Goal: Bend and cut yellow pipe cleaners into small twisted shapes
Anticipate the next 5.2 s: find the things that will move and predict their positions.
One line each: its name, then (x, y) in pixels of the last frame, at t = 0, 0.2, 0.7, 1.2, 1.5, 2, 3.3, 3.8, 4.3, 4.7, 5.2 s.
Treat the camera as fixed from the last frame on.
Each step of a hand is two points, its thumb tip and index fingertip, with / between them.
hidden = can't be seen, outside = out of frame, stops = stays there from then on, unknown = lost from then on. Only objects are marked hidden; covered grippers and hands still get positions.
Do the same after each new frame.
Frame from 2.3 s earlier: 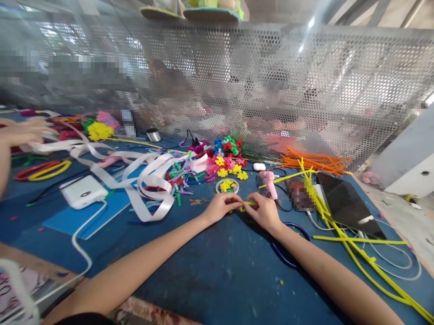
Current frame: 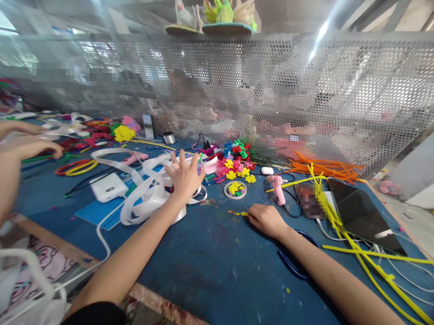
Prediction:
short yellow pipe cleaner: (243, 214) (243, 214) (244, 214) (279, 203) (304, 226) stops
long pale pink satin ribbon: (151, 190) (153, 192) (160, 187) (177, 186) (181, 187) (185, 191) (185, 191) (180, 188) (194, 191) (192, 192) (206, 192)
left hand: (204, 168)/(198, 155) (193, 174)/(181, 162) (199, 171)/(204, 162) (238, 186)/(242, 185) (246, 198)/(250, 192) (249, 206)/(253, 200) (255, 232)/(253, 189) (253, 214)/(253, 220) (244, 203)/(245, 210) (246, 216)/(247, 217) (246, 211)/(245, 212)
right hand: (250, 215)/(252, 217) (250, 215)/(251, 217) (250, 215)/(251, 217) (285, 200)/(285, 204) (274, 206)/(274, 198) (262, 210)/(261, 210) (258, 209)/(251, 208) (296, 179)/(283, 181) unknown

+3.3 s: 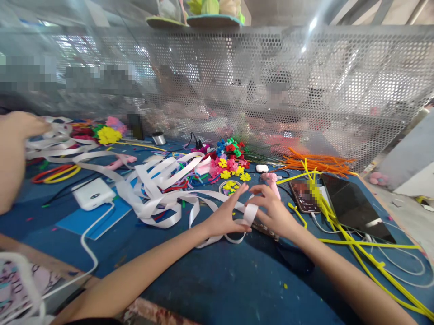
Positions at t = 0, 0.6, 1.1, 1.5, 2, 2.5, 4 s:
long pale pink satin ribbon: (175, 194) (169, 191) (186, 193) (184, 194) (198, 194) (194, 199) (209, 194)
left hand: (251, 231)/(248, 188) (248, 213)/(249, 219) (239, 202)/(241, 209) (242, 215)/(243, 216) (241, 210)/(240, 211) (241, 217)/(241, 214) (234, 208)/(236, 202)
right hand: (253, 207)/(246, 207) (290, 176)/(277, 178) unknown

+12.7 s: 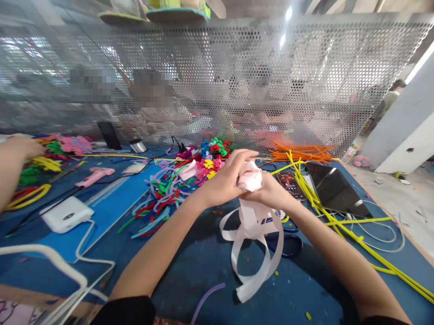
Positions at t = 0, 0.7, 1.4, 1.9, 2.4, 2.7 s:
long pale pink satin ribbon: (252, 212) (252, 213) (231, 177) (193, 152) (173, 188) (190, 182)
left hand: (248, 183)/(261, 159) (249, 231)/(271, 163) (242, 174)/(236, 167) (208, 141)/(198, 149) unknown
right hand: (243, 196)/(245, 187) (248, 213)/(241, 203) (234, 226)/(249, 192) unknown

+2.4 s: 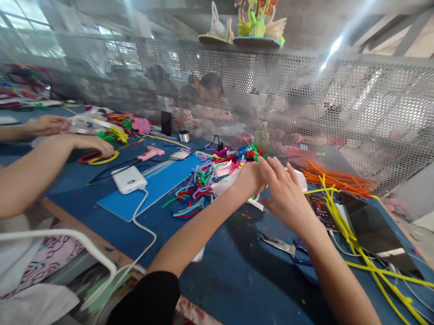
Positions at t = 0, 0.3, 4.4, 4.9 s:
long pale pink satin ribbon: (234, 183) (235, 181) (220, 170) (220, 172)
right hand: (267, 190)/(256, 161) (278, 181)/(278, 164) (277, 177)/(275, 170) (306, 167)/(303, 164)

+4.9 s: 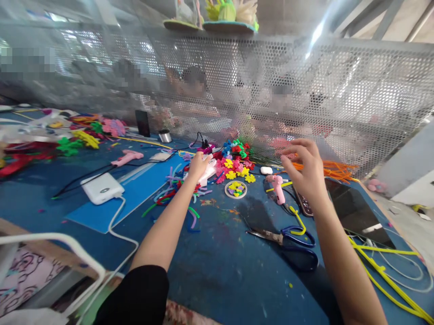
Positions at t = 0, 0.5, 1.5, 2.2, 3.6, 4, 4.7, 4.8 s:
short yellow pipe cleaner: (300, 222) (300, 222) (299, 223) (289, 218) (281, 222) (284, 218) stops
left hand: (211, 157)/(207, 156) (225, 150)/(218, 140) (283, 224)/(275, 225) (293, 214)/(289, 214) (285, 209)/(284, 205) (286, 209)/(279, 200) stops
right hand: (285, 158)/(282, 155) (298, 155)/(295, 151) (297, 210)/(302, 212) (290, 219)/(291, 219) (283, 231)/(281, 231) (288, 222)/(290, 232) (292, 218)/(296, 230) (292, 218)/(296, 230)

